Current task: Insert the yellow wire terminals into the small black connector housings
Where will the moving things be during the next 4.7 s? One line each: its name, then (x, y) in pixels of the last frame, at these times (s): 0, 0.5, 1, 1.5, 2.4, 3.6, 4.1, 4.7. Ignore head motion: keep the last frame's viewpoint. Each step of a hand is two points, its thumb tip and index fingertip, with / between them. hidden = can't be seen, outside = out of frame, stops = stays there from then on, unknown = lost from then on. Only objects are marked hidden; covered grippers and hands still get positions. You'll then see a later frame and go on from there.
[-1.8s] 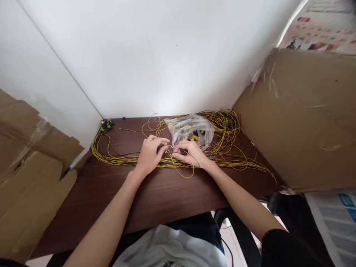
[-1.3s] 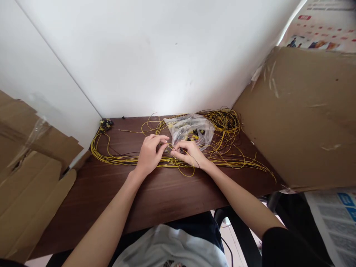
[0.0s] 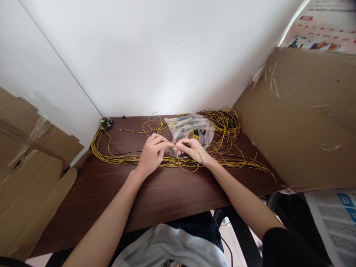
yellow wire with metal terminal: (191, 171) (197, 166) (199, 166) (201, 165) (210, 159) (188, 173) (187, 174) (186, 175)
small black connector housing: (187, 145) (187, 142) (188, 142) (189, 142) (203, 135) (180, 153) (178, 154) (177, 154)
bunch of yellow wires with bare terminals: (160, 127) (160, 127) (160, 127) (160, 127) (156, 126) (145, 124) (148, 124) (150, 123)
left hand: (168, 146)/(175, 147) (166, 145)/(174, 148) (166, 147)/(176, 150) (167, 149)/(177, 152) (157, 142)/(166, 145) (141, 133)/(142, 131) (150, 139)/(149, 132) (154, 140)/(154, 133)
right hand: (176, 145)/(174, 151) (177, 142)/(179, 151) (178, 141)/(178, 147) (177, 143)/(176, 141) (188, 132)/(188, 133) (175, 152)/(174, 150) (175, 154)/(173, 153) (174, 154)/(173, 153)

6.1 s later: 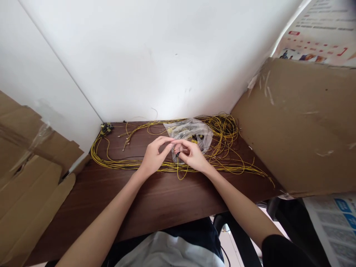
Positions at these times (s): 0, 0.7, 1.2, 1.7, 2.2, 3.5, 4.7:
yellow wire with metal terminal: (181, 179) (181, 173) (155, 144) (145, 139) (148, 142) (159, 145) (176, 142)
small black connector housing: (177, 154) (178, 153) (193, 138) (178, 139) (180, 142) (177, 143) (167, 143)
left hand: (172, 145)/(176, 142) (164, 145)/(165, 142) (128, 128)/(130, 128) (102, 134)/(103, 132) (104, 133)/(101, 129) (144, 136)/(145, 127) (166, 147)/(168, 144)
right hand: (179, 154)/(170, 145) (177, 150)/(174, 150) (189, 137)/(188, 137) (185, 142)/(184, 143) (184, 143)/(186, 145) (181, 143)/(182, 144) (186, 142)/(188, 143)

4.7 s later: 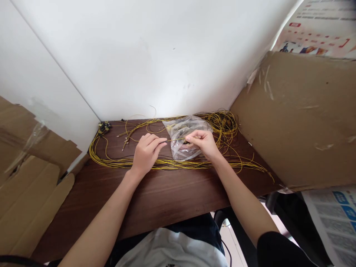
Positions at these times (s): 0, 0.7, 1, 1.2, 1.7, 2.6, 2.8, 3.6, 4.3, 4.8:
yellow wire with metal terminal: (176, 139) (173, 135) (171, 134) (171, 133) (175, 132) (177, 143) (176, 144) (174, 146) (175, 145) (177, 142)
small black connector housing: (166, 140) (154, 136) (148, 135) (146, 135) (149, 136) (167, 147) stops
left hand: (166, 144)/(167, 141) (154, 139)/(156, 137) (148, 137)/(150, 136) (146, 137)/(148, 135) (150, 139)/(151, 137) (168, 146)/(171, 151) (169, 148)/(170, 154) (168, 147)/(170, 151) stops
right hand: (186, 139)/(187, 140) (192, 134)/(193, 137) (194, 132)/(195, 135) (196, 130)/(197, 132) (203, 126)/(203, 128) (183, 140)/(179, 126) (178, 145)/(170, 140) (178, 146)/(176, 147) (178, 146)/(179, 147) (182, 141)/(184, 142)

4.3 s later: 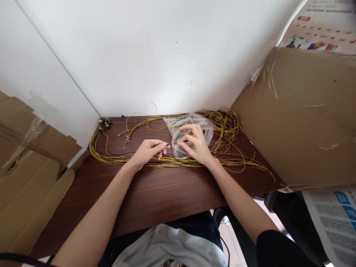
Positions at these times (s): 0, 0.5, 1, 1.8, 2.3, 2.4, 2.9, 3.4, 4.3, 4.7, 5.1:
yellow wire with metal terminal: (176, 142) (178, 140) (180, 130) (174, 144) (174, 142) (173, 142) (175, 143) (171, 148) stops
left hand: (169, 145)/(171, 149) (169, 144)/(170, 148) (166, 142)/(166, 144) (170, 147)/(172, 145) (167, 144)/(168, 142) (166, 144)/(168, 142) (167, 145)/(167, 144) (167, 149)/(167, 148) (172, 146)/(170, 144) (170, 144)/(171, 141) (171, 144)/(170, 140)
right hand: (179, 143)/(180, 144) (183, 139)/(185, 140) (205, 129)/(207, 119) (175, 146)/(177, 147) (178, 143)/(180, 145) (179, 143)/(180, 145) (180, 144)/(182, 146) (172, 149)/(171, 149) (174, 147)/(176, 149) stops

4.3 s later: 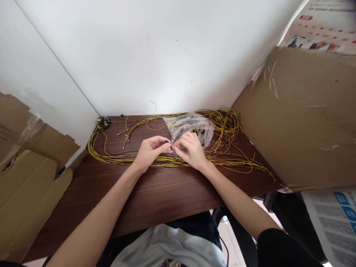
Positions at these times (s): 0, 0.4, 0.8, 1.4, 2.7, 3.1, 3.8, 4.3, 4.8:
yellow wire with metal terminal: (172, 147) (172, 146) (172, 146) (174, 146) (174, 143) (175, 143) (175, 144) (176, 143) (179, 138)
right hand: (174, 147)/(176, 149) (173, 147)/(174, 149) (173, 147)/(176, 150) (173, 146)/(176, 150) (174, 144)/(173, 145) (175, 145)/(176, 147) (175, 147)/(176, 149) (175, 143)/(174, 145) (180, 140)/(177, 140)

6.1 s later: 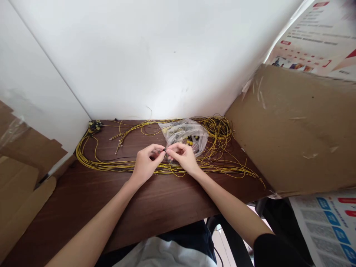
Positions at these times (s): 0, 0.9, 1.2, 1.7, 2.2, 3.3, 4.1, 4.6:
yellow wire with metal terminal: (179, 175) (182, 181) (184, 178) (183, 178) (183, 180) (183, 182) (183, 184) (186, 186)
right hand: (166, 152)/(167, 151) (167, 153)/(167, 155) (166, 152)/(166, 152) (169, 151)/(168, 154) (168, 152)/(170, 158) (168, 152)/(168, 156) (188, 144)/(185, 142) (188, 144)/(186, 145)

